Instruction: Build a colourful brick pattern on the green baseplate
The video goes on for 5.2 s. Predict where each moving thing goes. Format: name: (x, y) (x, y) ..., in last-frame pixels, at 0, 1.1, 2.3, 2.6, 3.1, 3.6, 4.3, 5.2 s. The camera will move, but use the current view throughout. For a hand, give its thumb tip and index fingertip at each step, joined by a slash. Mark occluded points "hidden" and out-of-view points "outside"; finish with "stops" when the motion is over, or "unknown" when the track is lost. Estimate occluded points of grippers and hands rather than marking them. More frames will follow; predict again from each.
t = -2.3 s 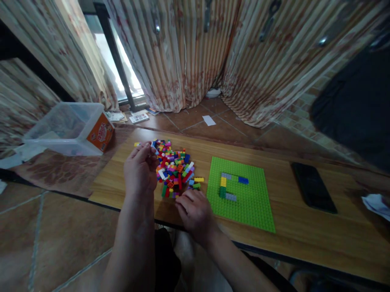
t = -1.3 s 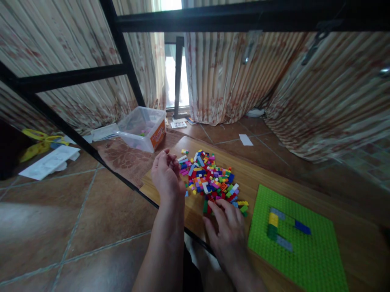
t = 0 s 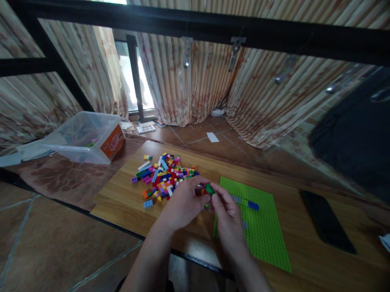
dark green brick: (209, 189) (242, 194) (254, 226) stops
left hand: (211, 198)/(216, 190) (182, 185)/(189, 178) (240, 216)/(247, 211) (246, 219)/(252, 212) (236, 202)/(243, 201) (234, 195)/(237, 188) (237, 197)/(239, 192) (243, 205)/(247, 202)
right hand: (213, 195)/(210, 185) (245, 195)/(244, 187) (258, 230)/(254, 225) (258, 232)/(252, 224) (276, 228)/(270, 221) (272, 229)/(267, 224) (256, 230)/(252, 226) (259, 231)/(256, 228)

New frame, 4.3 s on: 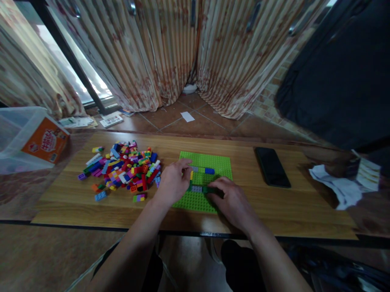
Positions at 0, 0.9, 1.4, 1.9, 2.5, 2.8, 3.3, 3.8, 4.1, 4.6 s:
dark green brick: (208, 190) (208, 189) (212, 176) (212, 177) hidden hidden hidden hidden hidden (210, 176)
left hand: (189, 169)/(194, 164) (195, 175)/(201, 171) (202, 179)/(211, 167) (204, 181)/(212, 167) (206, 190)/(212, 180) (209, 190)/(211, 180) (208, 188)/(210, 181) (209, 187)/(210, 181) (208, 189)/(211, 179) (177, 170)/(183, 161)
right hand: (210, 193)/(207, 191) (212, 194)/(210, 192) (209, 181)/(216, 185) (215, 177)/(214, 179) (214, 176)/(214, 179) (213, 176)/(213, 177) (212, 175)/(212, 176) (212, 174)/(212, 176) (212, 174)/(213, 176) (217, 170)/(216, 169)

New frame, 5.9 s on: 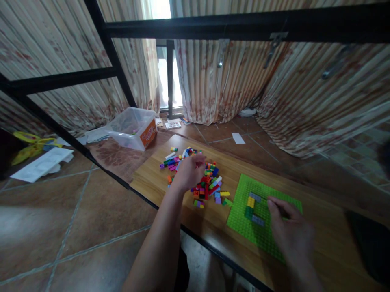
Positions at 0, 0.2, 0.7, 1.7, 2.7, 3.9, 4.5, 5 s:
dark blue brick: (216, 172) (216, 172) (216, 172) (216, 172) (223, 170) (280, 227) stops
left hand: (204, 165)/(208, 158) (194, 180)/(204, 174) (199, 178)/(205, 176) (204, 174)/(206, 170) (200, 167)/(204, 166) (268, 230)/(278, 206) (269, 229)/(280, 206) (265, 224)/(279, 205)
right hand: (272, 203)/(267, 201) (267, 201)/(263, 200) (259, 199)/(255, 198) (225, 187)/(218, 183) (221, 171)/(220, 168) (283, 222)/(280, 221) (284, 224)/(279, 228) (282, 223)/(278, 227)

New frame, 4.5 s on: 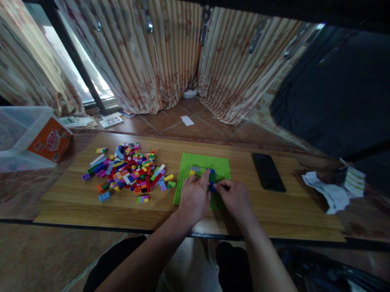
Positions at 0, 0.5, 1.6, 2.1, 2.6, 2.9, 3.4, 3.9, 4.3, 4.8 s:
left hand: (207, 193)/(211, 171) (204, 190)/(210, 170) (210, 191)/(210, 169) (207, 192)/(209, 169) (189, 173)/(192, 162) (209, 198)/(208, 179) (209, 204)/(214, 193) (214, 215)/(216, 194) stops

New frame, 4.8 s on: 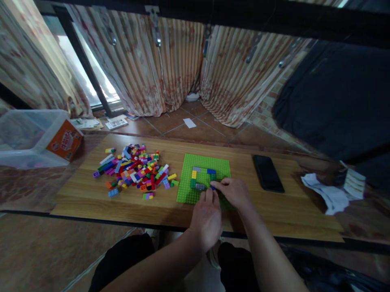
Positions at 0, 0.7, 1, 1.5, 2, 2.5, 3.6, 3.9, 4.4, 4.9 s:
left hand: (217, 209)/(215, 192) (193, 177)/(196, 174) (184, 171)/(188, 167) (185, 174)/(191, 170) (201, 188)/(206, 182) (213, 191)/(212, 188) (212, 187)/(212, 189) (195, 173)/(201, 172) (189, 172)/(195, 168) (191, 173)/(198, 170)
right hand: (211, 181)/(218, 189) (229, 169)/(227, 177) (212, 176)/(216, 180) (214, 184)/(216, 183) (221, 180)/(218, 182) (219, 182)/(217, 184) (216, 185)/(216, 183) (218, 178)/(214, 172) stops

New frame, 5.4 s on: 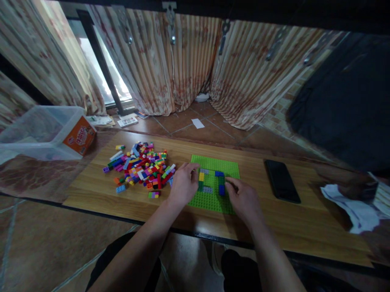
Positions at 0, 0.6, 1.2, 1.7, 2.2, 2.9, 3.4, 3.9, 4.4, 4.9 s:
light blue brick: (121, 188) (121, 188) (121, 188) (121, 188) (119, 193) (204, 186) (217, 191) stops
left hand: (195, 171)/(202, 169) (132, 145)/(131, 142) (103, 150)/(99, 145) (82, 152)/(77, 147) (85, 152)/(79, 147) (146, 149)/(146, 146) (205, 173)/(210, 174) (205, 181)/(210, 180) (210, 193)/(215, 192) (214, 195)/(216, 190)
right hand: (228, 183)/(224, 180) (194, 186)/(188, 183) (150, 206)/(145, 207) (133, 207)/(126, 208) (124, 193)/(122, 192) (206, 188)/(204, 184) (218, 192)/(215, 190) (220, 192)/(215, 191) (221, 193)/(217, 195) (225, 190)/(219, 183)

